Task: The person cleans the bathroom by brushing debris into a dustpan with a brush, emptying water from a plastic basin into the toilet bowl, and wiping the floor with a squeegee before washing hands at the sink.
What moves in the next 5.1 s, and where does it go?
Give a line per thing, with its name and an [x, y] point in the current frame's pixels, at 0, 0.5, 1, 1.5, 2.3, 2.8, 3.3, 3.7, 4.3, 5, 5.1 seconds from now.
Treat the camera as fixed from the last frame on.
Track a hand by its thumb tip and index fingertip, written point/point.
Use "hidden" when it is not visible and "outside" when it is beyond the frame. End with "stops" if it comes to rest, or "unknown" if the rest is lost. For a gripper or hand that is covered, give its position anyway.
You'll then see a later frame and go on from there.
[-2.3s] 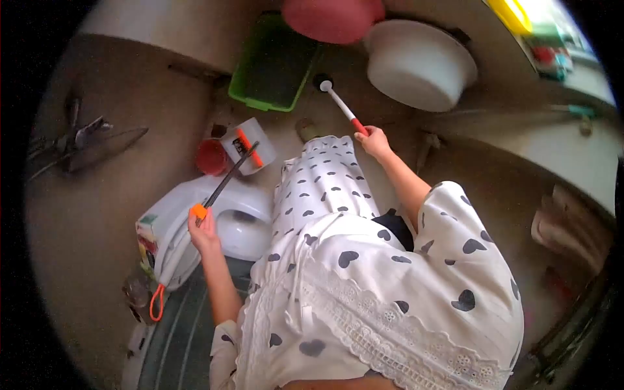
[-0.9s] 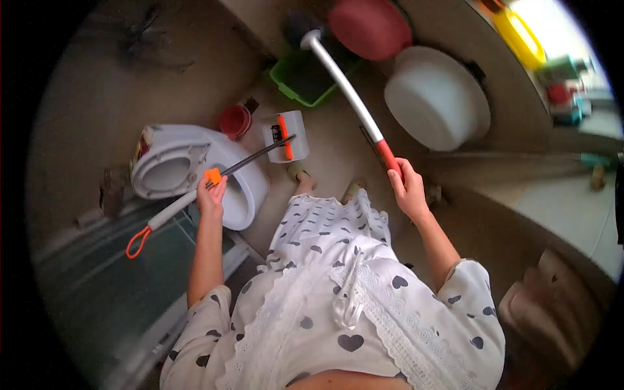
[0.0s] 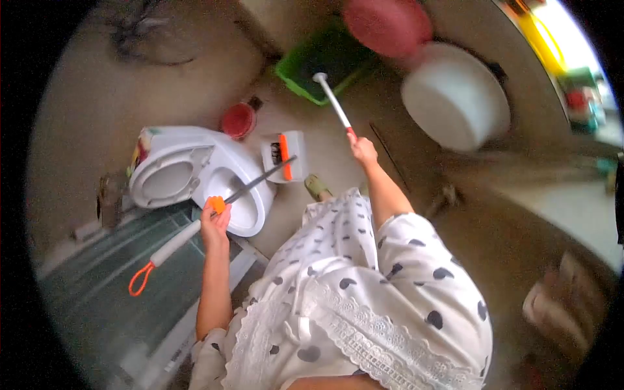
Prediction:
toilet brush with white and red handle: [333, 100] [389, 163] [412, 134] [418, 126] [433, 139] stops
long-handled white and orange dustpan: [284, 158] [270, 160] [287, 143] [307, 133] [297, 137] [258, 174] [234, 205] [213, 226] [199, 228] [198, 202] [196, 197]
left hand: [208, 206]/[212, 198] [200, 207]/[203, 203] [199, 203]/[204, 197] [208, 195]/[213, 189] [208, 196]/[213, 190] [214, 219]/[214, 211] [251, 224]/[250, 215] [255, 234]/[251, 214] [262, 231]/[249, 220] [250, 246]/[239, 237] [247, 245]/[237, 236]
right hand: [349, 135]/[357, 146] [398, 192]/[406, 192] [419, 141]/[426, 146] [429, 123]/[432, 126] [443, 149]/[443, 151] [329, 194]/[330, 185] [240, 244]/[253, 257] [244, 240]/[246, 247] [259, 231]/[256, 235] [262, 209]/[260, 214] [256, 204]/[256, 209]

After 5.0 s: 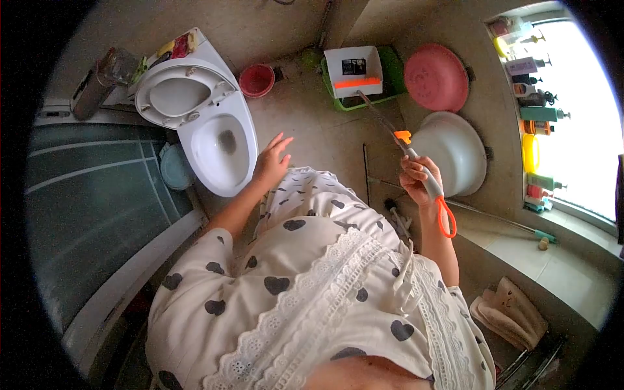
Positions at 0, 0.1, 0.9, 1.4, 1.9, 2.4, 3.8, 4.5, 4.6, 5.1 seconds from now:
long-handled white and orange dustpan: [355, 75] [356, 70] [371, 65] [356, 66] [354, 72] [357, 66] [353, 60] [358, 55] [358, 50] [341, 50]
left hand: [286, 157]/[290, 138] [282, 153]/[286, 134] [240, 176]/[236, 163] [243, 188]/[237, 177] [248, 186]/[240, 179] [233, 172]/[227, 161] [232, 165]/[227, 155] [232, 168]/[228, 158] stops
right hand: [419, 158]/[413, 158] [417, 149]/[411, 150] [391, 70]/[391, 73] [385, 60]/[389, 62] [370, 70]/[372, 71] [391, 98]/[391, 97] [393, 135]/[396, 116] [394, 164]/[399, 154] [393, 169]/[399, 160] [383, 163]/[388, 152]

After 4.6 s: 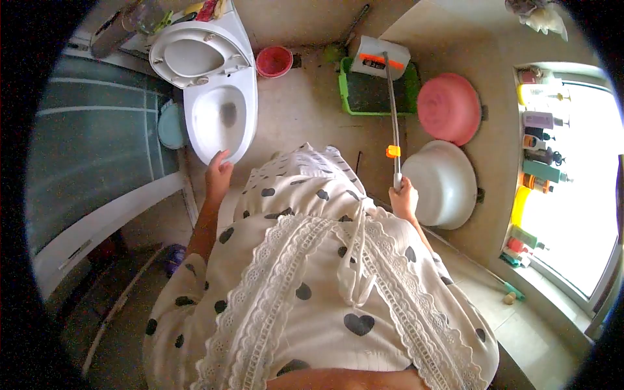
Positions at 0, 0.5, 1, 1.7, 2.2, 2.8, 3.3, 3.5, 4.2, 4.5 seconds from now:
long-handled white and orange dustpan: [381, 59] [363, 54] [367, 36] [355, 43] [335, 38] [321, 35] [237, 29] [243, 27] [353, 62] [399, 128]
left hand: [230, 164]/[226, 152] [233, 164]/[230, 151] [232, 161]/[229, 149] [236, 169]/[233, 156] [236, 171]/[233, 159] [303, 125]/[302, 117] [282, 66]/[299, 81] [289, 66]/[304, 83] [315, 101]/[314, 108] [315, 113]/[312, 116]
right hand: [394, 188]/[401, 180] [384, 178]/[391, 168] [390, 183]/[398, 159] [390, 179]/[395, 154] [386, 168]/[386, 141] [388, 196]/[396, 171] [385, 194]/[392, 188] [381, 201]/[387, 192] [413, 219]/[415, 217] [431, 211]/[431, 214]

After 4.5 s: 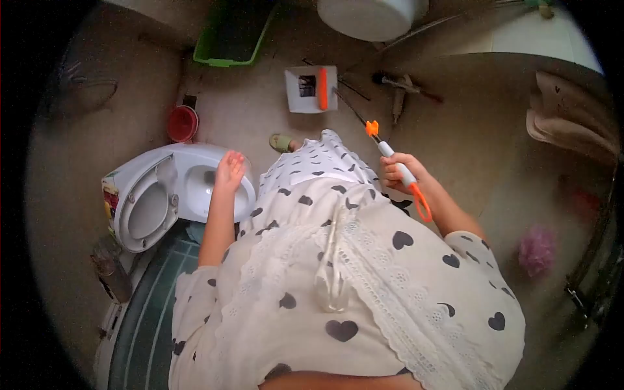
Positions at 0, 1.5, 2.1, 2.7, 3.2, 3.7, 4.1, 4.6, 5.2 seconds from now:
long-handled white and orange dustpan: [313, 90] [372, 129] [364, 141] [351, 159] [351, 159] hidden hidden hidden hidden
green rectangular plastic basin: [234, 30] [234, 30] [234, 30] [234, 30] [234, 30] [234, 30] [220, 50] [224, 45] [227, 51]
left hand: [229, 152]/[234, 151] [237, 156]/[240, 157] [222, 172]/[224, 171] [202, 210]/[206, 207] [210, 191]/[215, 192] [213, 103]/[217, 106] [193, 88]/[194, 93] [193, 83]/[193, 86] [201, 93]/[207, 94]
right hand: [388, 159]/[391, 161] [441, 156]/[442, 153] [442, 174]/[436, 176] [351, 166]/[354, 157] [291, 134]/[293, 129] [294, 147]/[299, 127] [285, 138]/[287, 126] [282, 134]/[281, 126] [287, 134]/[288, 128]

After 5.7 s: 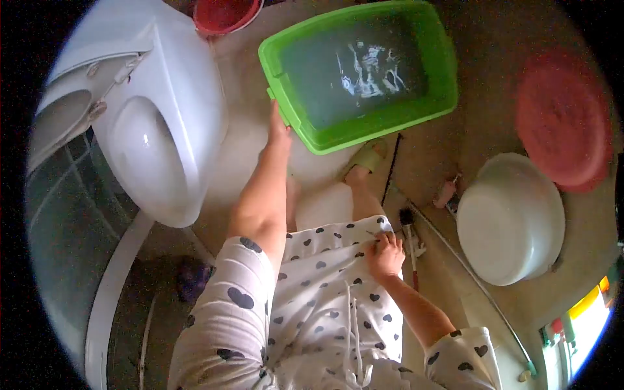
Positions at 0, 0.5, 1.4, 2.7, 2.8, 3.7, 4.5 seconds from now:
green rectangular plastic basin: [359, 75] [332, 84] [338, 89] [338, 89] [338, 89] [345, 93] [345, 119]
left hand: [274, 102]/[283, 100] [243, 123]/[257, 120] [253, 159]/[252, 158] [259, 146]/[261, 145] [252, 132]/[258, 133] [244, 116]/[262, 113] [247, 135]/[264, 137]
right hand: [376, 245]/[380, 237] [377, 239]/[380, 232] [373, 246]/[378, 237] [432, 130]/[441, 126] [447, 104]/[452, 104] [448, 60]/[450, 69] [447, 109]/[450, 111]

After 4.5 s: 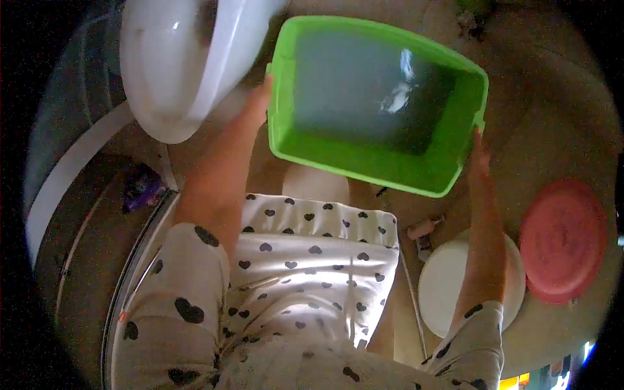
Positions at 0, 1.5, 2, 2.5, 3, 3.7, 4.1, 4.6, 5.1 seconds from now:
green rectangular plastic basin: [375, 100] [393, 200] [383, 201] [389, 200] [390, 206] [400, 205] [407, 213] [424, 211] [431, 194]
left hand: [269, 76]/[284, 86] [220, 122]/[239, 130] [221, 125]/[241, 134] [225, 121]/[242, 130] [226, 116]/[241, 126] [239, 104]/[255, 117] [235, 99]/[255, 117] [249, 89]/[263, 104] [248, 73]/[259, 87]
right hand: [473, 134]/[471, 136] [542, 266]/[527, 260] [556, 277]/[539, 269] [561, 258]/[543, 248] [568, 251]/[548, 240] [572, 251]/[555, 246] [572, 271]/[565, 265] [582, 269]/[572, 267] [610, 252]/[604, 231]

